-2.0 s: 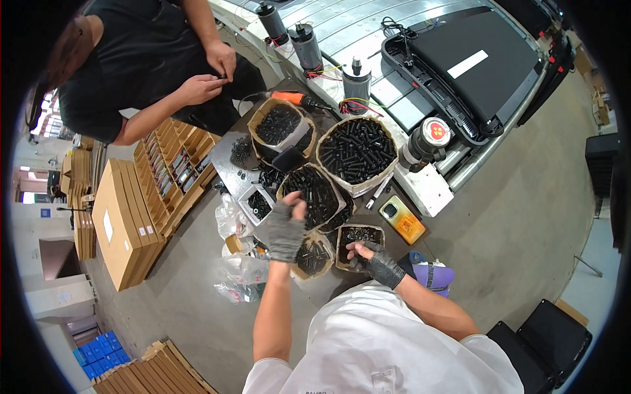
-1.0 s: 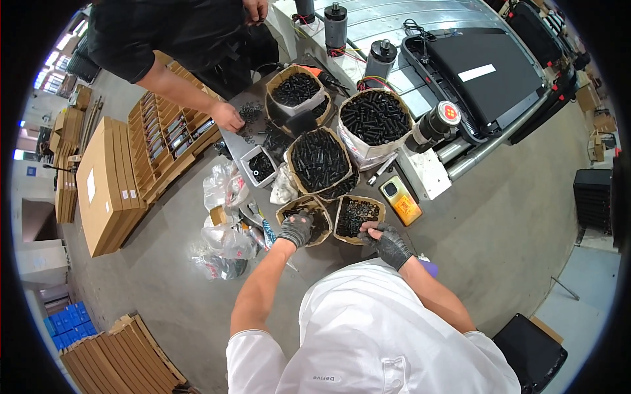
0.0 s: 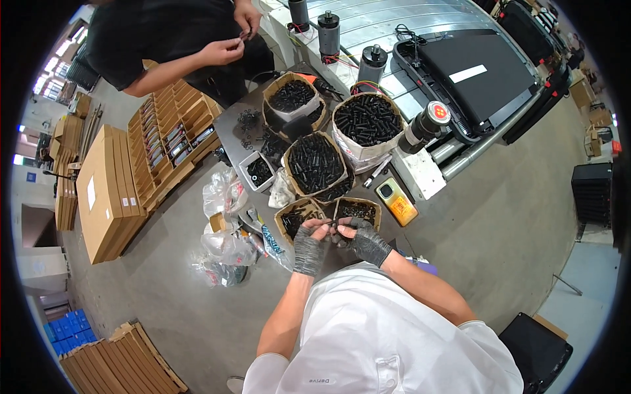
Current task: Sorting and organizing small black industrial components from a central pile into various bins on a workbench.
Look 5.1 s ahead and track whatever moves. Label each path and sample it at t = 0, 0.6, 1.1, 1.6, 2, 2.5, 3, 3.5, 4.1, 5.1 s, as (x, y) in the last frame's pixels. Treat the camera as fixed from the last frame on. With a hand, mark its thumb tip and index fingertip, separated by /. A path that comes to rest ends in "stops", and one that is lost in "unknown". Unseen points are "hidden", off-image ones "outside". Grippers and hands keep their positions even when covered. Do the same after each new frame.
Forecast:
handful of black screws: (328, 226) (338, 223) (342, 221) (327, 229) (335, 230) (346, 226) (350, 227) (350, 225) (350, 224) (333, 225)
left hand: (323, 226)/(321, 221) (338, 225)/(337, 219) (339, 224)/(339, 217) (325, 231)/(326, 225) (333, 230)/(335, 226) (344, 230)/(345, 226) (346, 229)/(350, 226) (344, 227)/(349, 226) (344, 226)/(350, 226) (332, 225)/(334, 218)
right hand: (341, 228)/(336, 224) (345, 226)/(343, 224) (352, 219)/(346, 220) (369, 217)/(357, 219) (366, 220)/(358, 217) (363, 222)/(355, 215) (362, 223)/(356, 217) (359, 224)/(357, 222) (360, 222)/(356, 220) (370, 224)/(359, 217)

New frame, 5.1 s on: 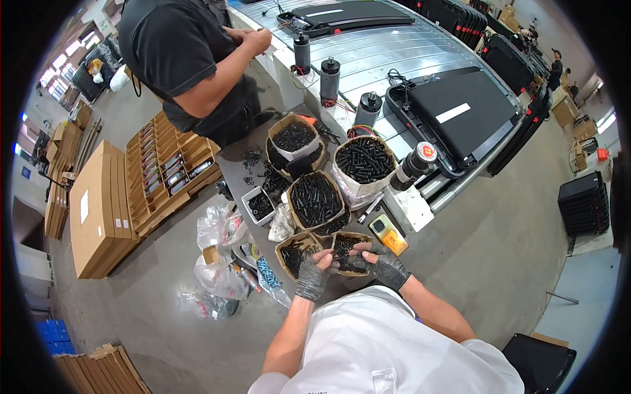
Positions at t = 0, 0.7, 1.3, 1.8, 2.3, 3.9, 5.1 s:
handful of black screws: (331, 256) (345, 254) (341, 255) (309, 265) (312, 269) (338, 240) (341, 240)
left hand: (330, 257)/(332, 250) (341, 257)/(342, 251) (337, 255)/(339, 249) (305, 264)/(307, 259) (310, 270)/(311, 265) (334, 245)/(333, 240) (336, 242)/(338, 237)
right hand: (366, 254)/(355, 248) (358, 256)/(354, 254) (346, 262)/(346, 253) (359, 258)/(351, 253) (340, 259)/(340, 251) (348, 246)/(346, 241) (346, 249)/(348, 239)

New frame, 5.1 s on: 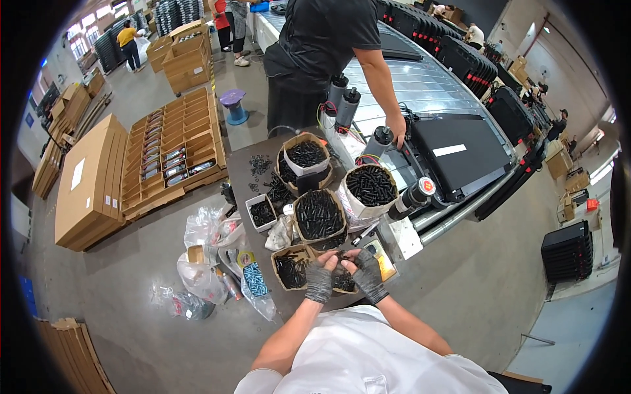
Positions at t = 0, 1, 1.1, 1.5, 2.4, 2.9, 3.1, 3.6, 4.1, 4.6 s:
handful of black screws: (339, 255) (340, 255) (340, 253) (344, 254) (335, 218) (333, 211) (331, 213) hidden hidden hidden
left hand: (335, 257)/(336, 252) (335, 258)/(337, 254) (337, 258)/(338, 253) (340, 262)/(340, 252) (305, 283)/(306, 279) (299, 279)/(299, 275) (296, 279)/(297, 273) (284, 263)/(283, 253) (305, 270)/(298, 261) (303, 265)/(301, 257)
right hand: (344, 263)/(346, 255) (346, 259)/(349, 250) (346, 257)/(347, 248) (344, 258)/(340, 253) (338, 223)/(336, 220) (331, 213)/(329, 212) (329, 220)/(328, 214) (355, 268)/(354, 265) (355, 282)/(354, 275) (355, 279)/(354, 275)

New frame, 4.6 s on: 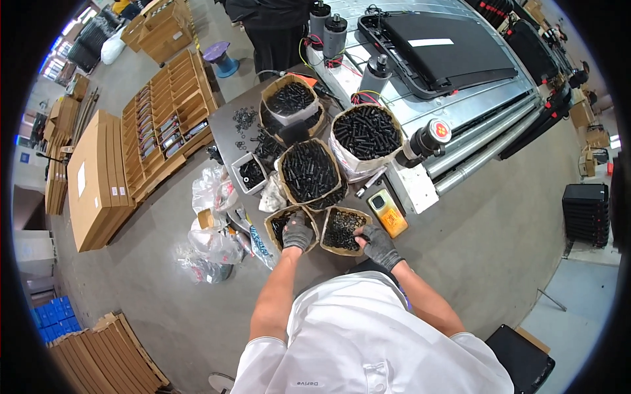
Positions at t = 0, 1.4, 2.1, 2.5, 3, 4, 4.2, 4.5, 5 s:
handful of black screws: (299, 219) (335, 227) (332, 242) (335, 254) (301, 264) (321, 243) (327, 240) (330, 241) (318, 242)
left hand: (305, 224)/(302, 214) (335, 235)/(337, 226) (334, 244)/(333, 243) (333, 256)/(334, 252) (302, 259)/(301, 254) (321, 242)/(321, 237) (327, 239)/(327, 234) (328, 240)/(329, 235) (315, 243)/(315, 236)
right hand: (359, 239)/(358, 234) (339, 230)/(338, 226) (337, 248)/(337, 237) (341, 256)/(342, 251) (333, 233)/(335, 217) (353, 228)/(348, 229) (352, 231)/(346, 231) (356, 232)/(351, 233) (361, 230)/(348, 230)

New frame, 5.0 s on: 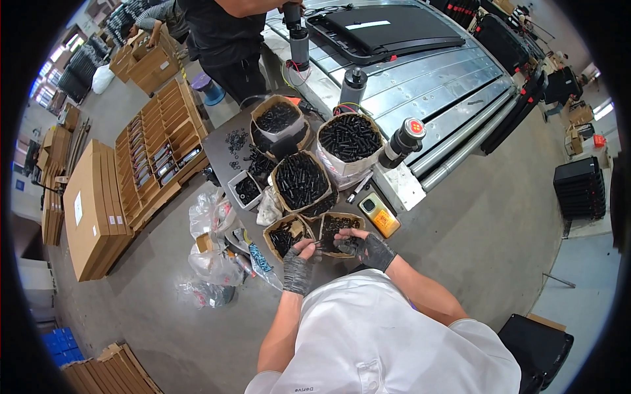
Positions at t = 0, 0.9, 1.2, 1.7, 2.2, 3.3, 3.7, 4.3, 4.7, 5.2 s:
handful of black screws: (315, 246) (326, 242) (332, 240) (336, 237) (325, 239) (341, 240) (336, 243) (332, 243) (335, 240) (341, 239)
left hand: (312, 247)/(312, 241) (325, 244)/(322, 237) (329, 243)/(326, 236) (329, 238)/(330, 233) (321, 238)/(319, 233) (334, 243)/(336, 237) (331, 242)/(334, 237) (327, 243)/(327, 237) (331, 243)/(332, 238) (335, 243)/(336, 238)
right hand: (355, 230)/(342, 232) (347, 238)/(344, 234) (347, 240)/(344, 235) (345, 239)/(341, 235) (360, 232)/(350, 225) (351, 237)/(346, 232) (358, 231)/(350, 228) (365, 238)/(353, 229) (356, 235)/(350, 235) (349, 236)/(347, 235)

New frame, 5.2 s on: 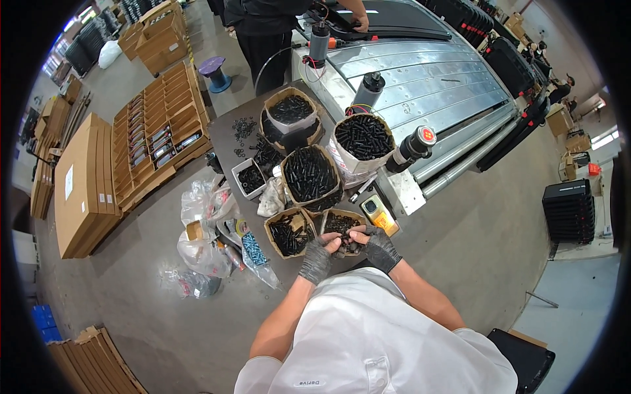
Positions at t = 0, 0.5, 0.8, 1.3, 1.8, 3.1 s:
handful of black screws: (344, 236) (336, 236) (333, 238) (330, 235) (336, 230) (311, 178)
left hand: (337, 240)/(338, 235) (332, 237)/(333, 232) (330, 237)/(330, 232) (327, 237)/(327, 231) (330, 230)/(329, 226) (299, 239)/(299, 233)
right hand: (353, 233)/(350, 232) (362, 231)/(354, 225) (363, 235)/(355, 230) (349, 237)/(345, 234) (346, 234)/(345, 230) (313, 184)/(310, 179)

